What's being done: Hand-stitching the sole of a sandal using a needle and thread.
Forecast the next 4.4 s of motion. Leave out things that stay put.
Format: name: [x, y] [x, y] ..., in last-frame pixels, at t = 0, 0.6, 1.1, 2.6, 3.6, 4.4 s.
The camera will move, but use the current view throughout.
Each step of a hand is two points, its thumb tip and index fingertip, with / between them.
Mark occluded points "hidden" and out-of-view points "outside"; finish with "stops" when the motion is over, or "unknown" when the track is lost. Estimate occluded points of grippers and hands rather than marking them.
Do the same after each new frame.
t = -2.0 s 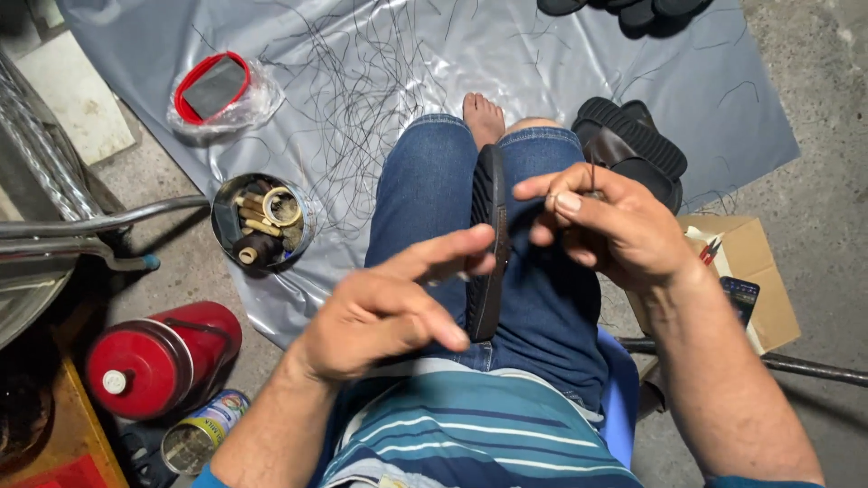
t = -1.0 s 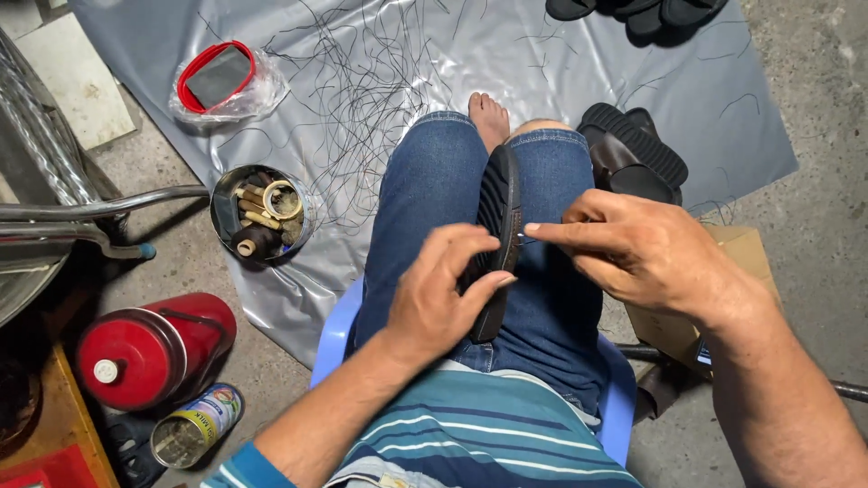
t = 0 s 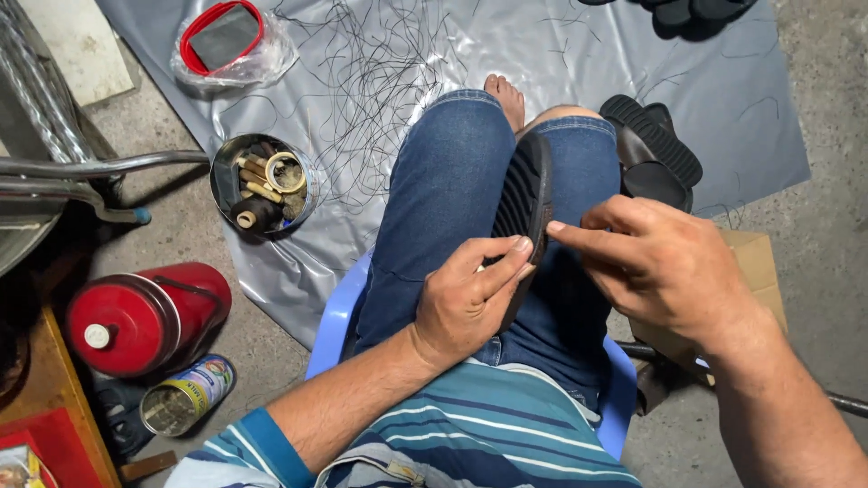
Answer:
black ribbed-sole sandal: [523, 224] [519, 224] [527, 227] [531, 233] [513, 249] [520, 241]
stitching awl needle: hidden [556, 228] hidden [630, 250] [681, 225] [657, 209]
left hand: [527, 267]/[531, 244] [485, 269]/[496, 266] [490, 256]/[564, 199] [549, 236]/[551, 229] [510, 215]/[529, 202] [538, 216]/[542, 206]
right hand: [588, 250]/[553, 227] [572, 253]/[555, 227] [575, 259]/[555, 226] [585, 272]/[614, 270] [626, 215]/[624, 200] [599, 213]/[601, 192]

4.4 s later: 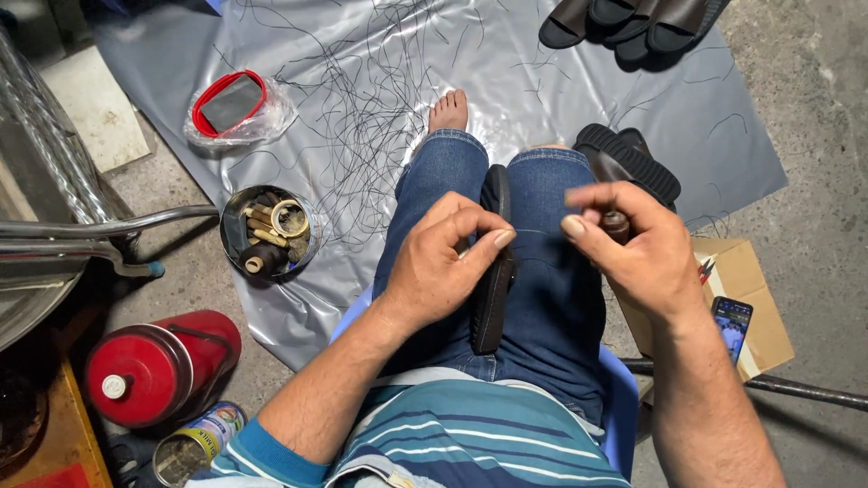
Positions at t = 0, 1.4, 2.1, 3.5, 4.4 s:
stitching awl needle: [613, 222] [572, 251] [517, 247] [509, 240] [584, 212]
black stitching thread: [534, 232] [519, 254] hidden hidden [549, 224]
left hand: [508, 237]/[511, 228] [467, 271]/[486, 246] [502, 276]/[487, 248] [467, 270]/[474, 257] [490, 260]/[518, 224]
right hand: [564, 231]/[563, 212] [530, 244]/[538, 252] [567, 258]/[519, 240] [546, 255]/[528, 238] [625, 263]/[572, 216]

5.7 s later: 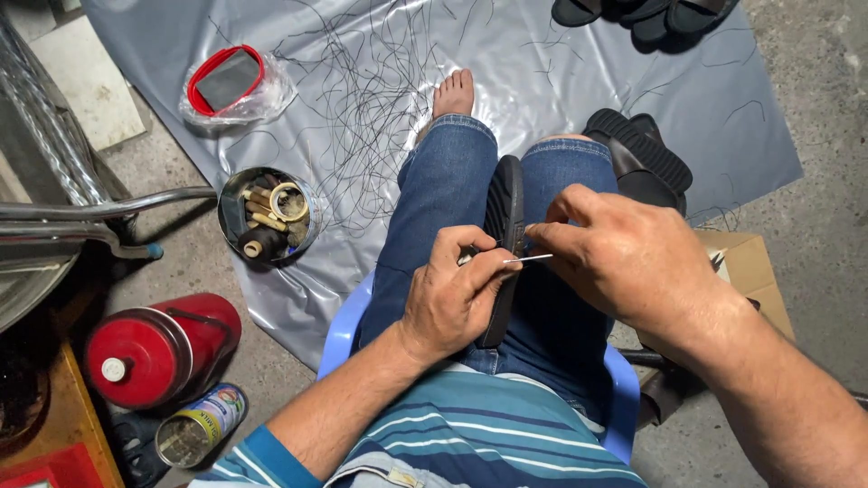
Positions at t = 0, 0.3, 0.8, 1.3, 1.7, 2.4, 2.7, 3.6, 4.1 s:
black ribbed-sole sandal: [503, 244] [502, 251] [502, 248] [500, 251] [500, 249] [499, 242] [503, 237] [506, 222] [491, 222]
stitching awl needle: [547, 256] [609, 224] [634, 213] [579, 235] [578, 234] [526, 235] [523, 233] [511, 224] [524, 227]
black stitching thread: hidden [536, 267] [547, 209] [522, 232] [521, 232] hidden hidden hidden hidden
left hand: [505, 269]/[513, 260] [483, 264]/[483, 231] [492, 287]/[490, 222] [505, 276]/[494, 218] [484, 250]/[494, 219] [513, 274]/[499, 239] [511, 268]/[495, 239] [517, 266]/[511, 235] [474, 260]/[487, 259]
right hand: [547, 250]/[533, 235] [555, 240]/[558, 250] [582, 204]/[589, 177] [533, 229]/[531, 221] [533, 223]/[537, 217] [583, 253]/[533, 229] [581, 251]/[529, 228] [547, 231]/[546, 225] [554, 250]/[532, 228]

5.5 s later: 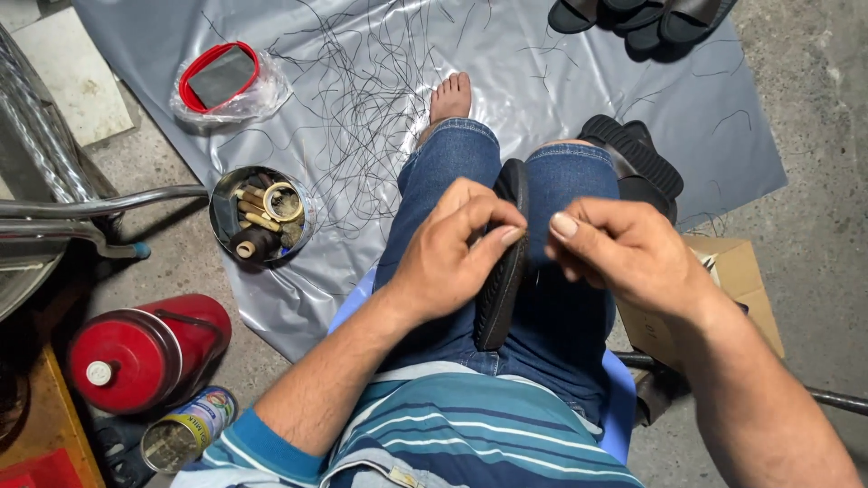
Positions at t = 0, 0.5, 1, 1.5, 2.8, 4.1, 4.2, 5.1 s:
black ribbed-sole sandal: [503, 258] [505, 254] [501, 255] [505, 250] [507, 224] [510, 252] [507, 253] [511, 258]
stitching awl needle: hidden [570, 246] [561, 232] [580, 234] [529, 218] hidden hidden hidden
black stitching thread: [537, 266] [528, 278] [521, 235] [532, 237] hidden hidden [560, 206] hidden
left hand: [516, 233]/[522, 224] [505, 280]/[515, 271] [426, 322]/[454, 328] [483, 254]/[500, 226] [520, 268]/[516, 237] [487, 247]/[541, 212] [486, 243]/[540, 213] [519, 257]/[530, 244]
right hand: [558, 217]/[553, 243] [539, 260]/[542, 255] [537, 230]/[534, 221] [543, 242]/[549, 240] [559, 228]/[544, 221] [604, 265]/[545, 220] [659, 256]/[579, 204] [553, 226]/[556, 254]

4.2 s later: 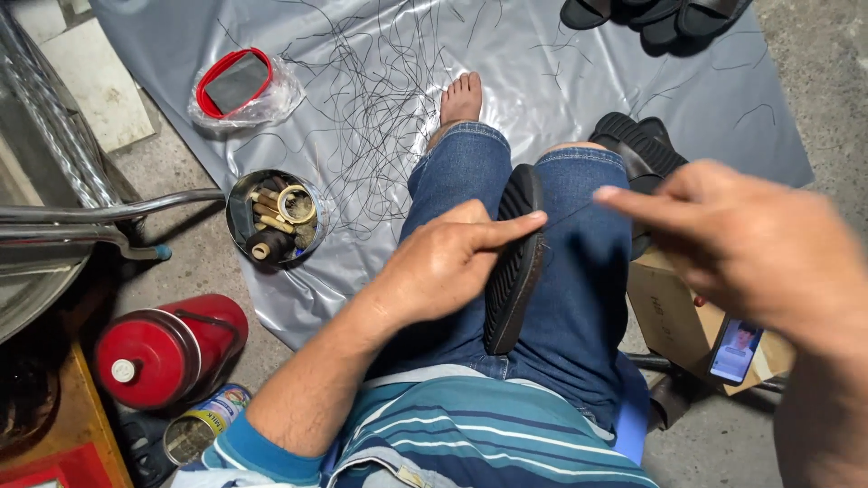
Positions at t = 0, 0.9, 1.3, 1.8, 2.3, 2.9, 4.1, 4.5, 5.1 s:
stitching awl needle: hidden hidden [563, 246] [564, 234] [585, 236] [544, 249] [537, 238] [544, 247] [570, 238]
black stitching thread: [570, 211] hidden hidden [526, 241] [492, 244] [464, 246] hidden hidden hidden
left hand: [494, 249]/[548, 219] [527, 264]/[538, 251] [500, 266]/[507, 228] [424, 363]/[440, 373] [510, 244]/[524, 210] [428, 221]/[434, 191] [515, 263]/[509, 212] [497, 288]/[503, 283] [504, 265]/[538, 219]
right hand: [673, 262]/[589, 208] [561, 233]/[565, 260] [553, 259]/[552, 242] [540, 232]/[542, 229] [550, 232]/[566, 242] [597, 276]/[554, 237] [558, 255]/[553, 237] [560, 262]/[546, 235] [567, 270]/[547, 236]

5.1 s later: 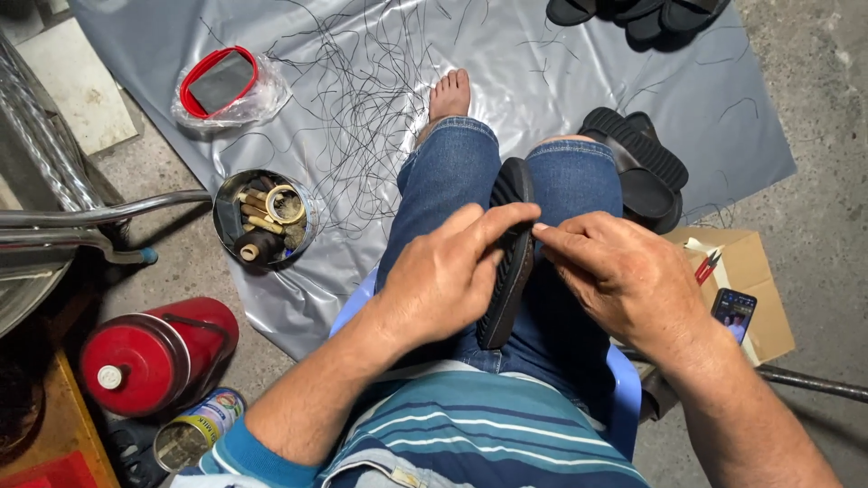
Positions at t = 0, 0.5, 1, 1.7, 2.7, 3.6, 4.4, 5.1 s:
black ribbed-sole sandal: [509, 253] [508, 256] [512, 257] [512, 261] [512, 267] [503, 270] [506, 258] [540, 249]
stitching awl needle: [559, 229] [579, 222] [539, 181] [537, 184] [592, 257] [528, 259] [680, 265] hidden
black stitching thread: hidden [554, 236] [537, 206] [539, 207] [541, 240] [466, 230] [585, 248] hidden
left hand: [494, 257]/[527, 211] [497, 245]/[522, 196] [501, 235]/[512, 208] [542, 231]/[532, 211] [524, 228]/[517, 223] [415, 238]/[437, 258] [499, 247]/[503, 218] [529, 240]/[541, 217]
right hand: [556, 261]/[536, 228] [639, 259]/[587, 215] [588, 212]/[545, 177] [592, 220]/[545, 181] [558, 241]/[551, 228] [522, 242]/[528, 247] [652, 242]/[652, 236] [707, 265]/[720, 265]

